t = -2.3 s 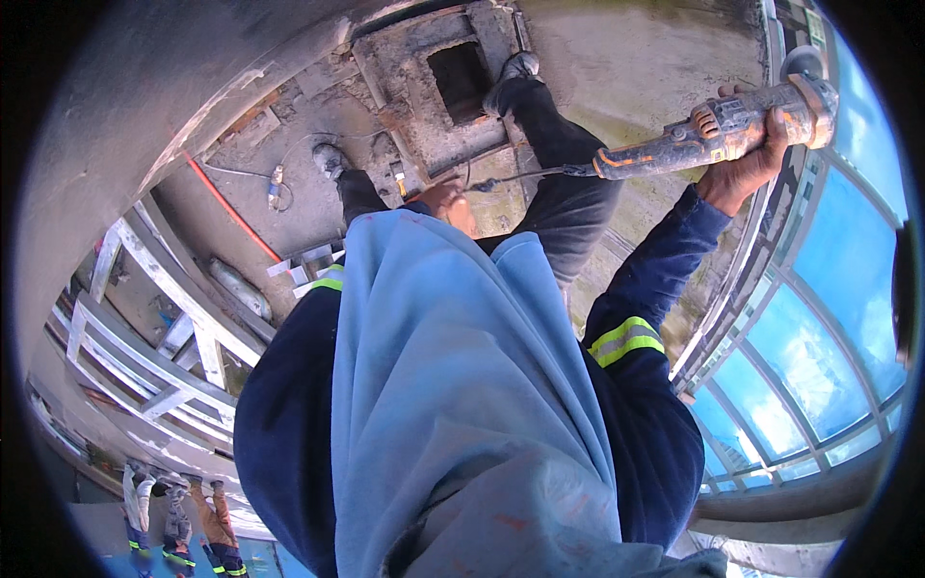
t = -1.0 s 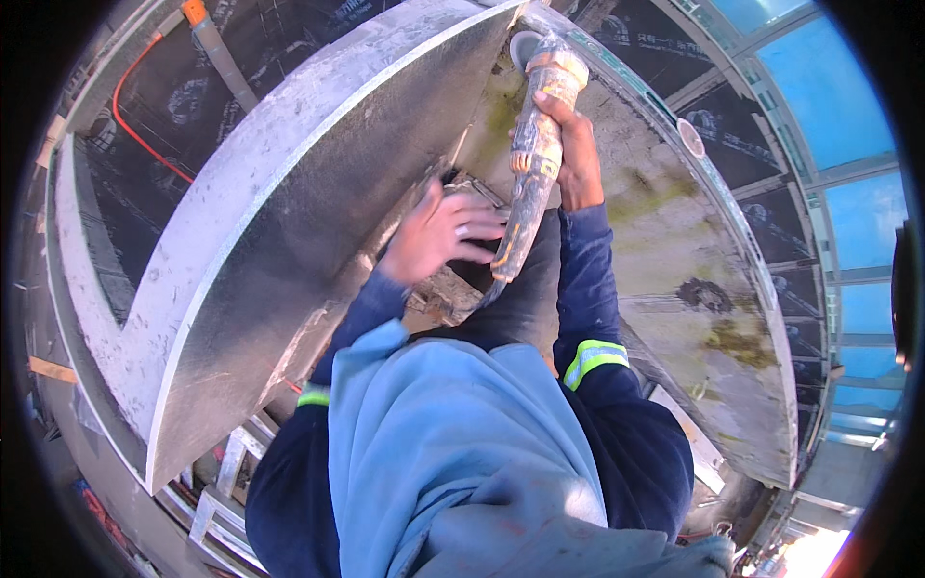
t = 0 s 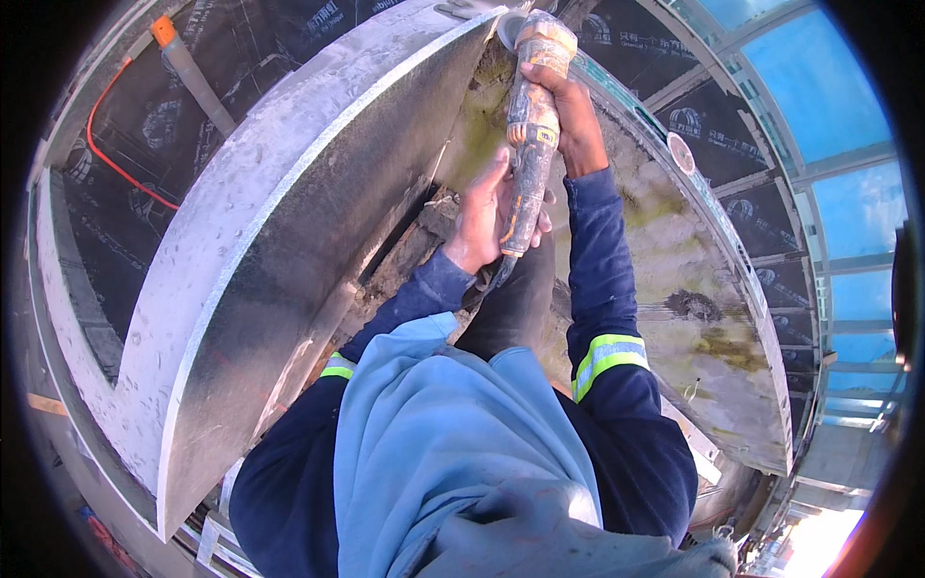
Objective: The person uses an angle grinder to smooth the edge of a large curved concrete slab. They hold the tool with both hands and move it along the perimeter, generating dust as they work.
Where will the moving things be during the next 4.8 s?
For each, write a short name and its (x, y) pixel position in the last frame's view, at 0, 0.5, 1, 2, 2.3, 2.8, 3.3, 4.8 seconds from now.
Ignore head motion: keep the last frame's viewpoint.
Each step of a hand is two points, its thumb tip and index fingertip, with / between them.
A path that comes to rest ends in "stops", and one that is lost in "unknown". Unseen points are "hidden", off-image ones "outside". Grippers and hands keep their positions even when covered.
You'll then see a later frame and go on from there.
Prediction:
orange and gray corded angle grinder: (533, 130) (529, 121) (529, 104) (520, 112) (515, 112) (516, 112) (512, 105) (514, 112)
left hand: (504, 155)/(545, 172) (571, 162)/(552, 172) (568, 122)/(557, 145) (539, 105)/(536, 135) (535, 108)/(531, 142) (533, 109)/(531, 141) (529, 104)/(525, 135) (538, 115)/(533, 148)
right hand: (526, 72)/(522, 76) (516, 62)/(512, 69) (505, 44)/(503, 52) (492, 42)/(491, 48) (481, 40)/(485, 45) (485, 44)/(491, 51) (483, 42)/(481, 49) (491, 51)/(486, 54)

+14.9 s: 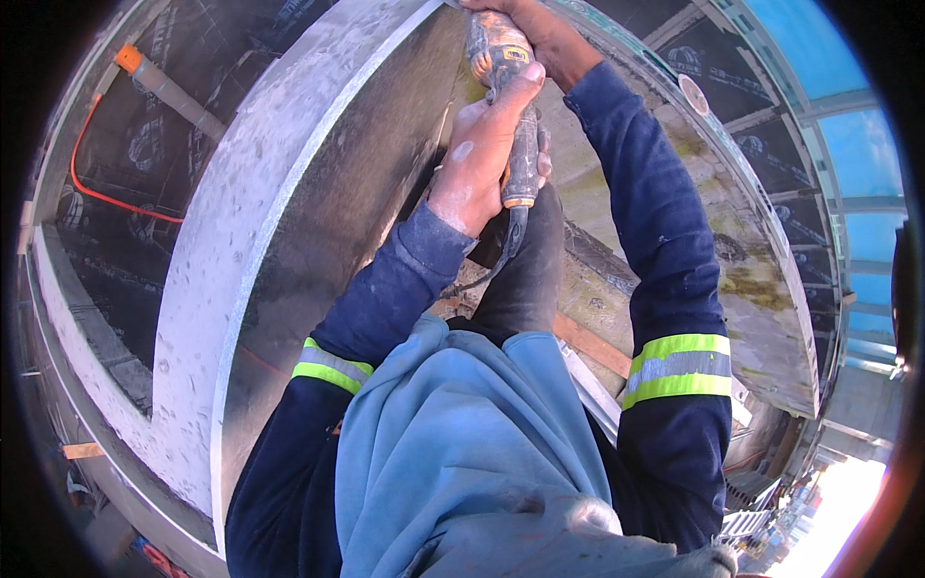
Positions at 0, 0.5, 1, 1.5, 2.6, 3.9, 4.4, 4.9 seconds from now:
orange and gray corded angle grinder: (507, 69) (508, 70) (507, 73) (507, 75) (506, 77) (505, 93) stops
left hand: (534, 72)/(535, 109) (533, 74)/(534, 111) (536, 76)/(536, 113) (535, 78)/(536, 115) (532, 82)/(535, 119) (532, 98)/(535, 136) stops

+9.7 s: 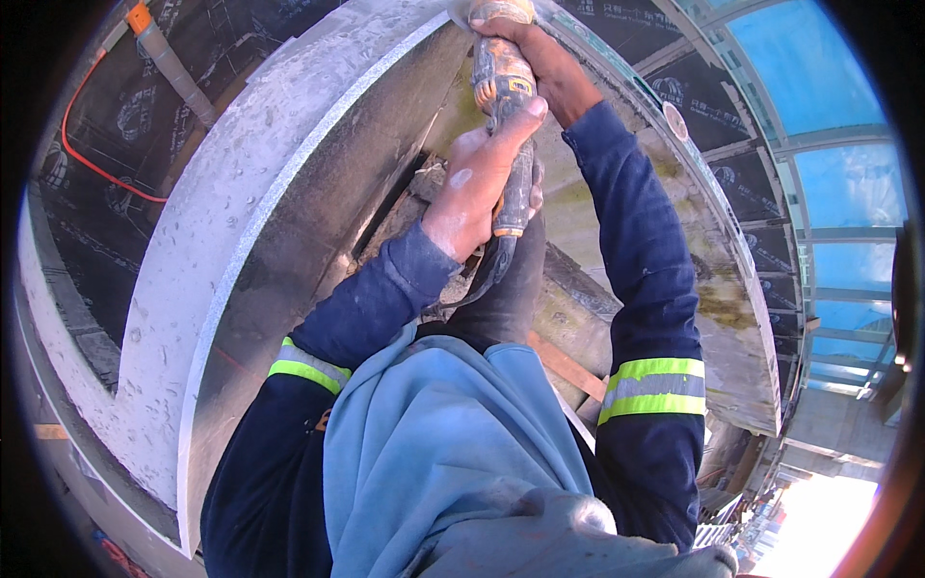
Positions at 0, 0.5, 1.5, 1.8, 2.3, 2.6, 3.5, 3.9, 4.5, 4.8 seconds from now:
orange and gray corded angle grinder: (509, 98) (507, 99) (503, 102) (502, 108) (503, 109) (500, 98) (501, 98) (499, 111) (498, 102) (498, 117)
left hand: (538, 106)/(535, 143) (536, 106)/(535, 149) (536, 111)/(530, 147) (529, 114)/(531, 156) (530, 117)/(529, 157) (526, 106)/(528, 149) (525, 107)/(526, 149) (525, 119)/(527, 162) (526, 114)/(521, 147) (527, 126)/(520, 160)

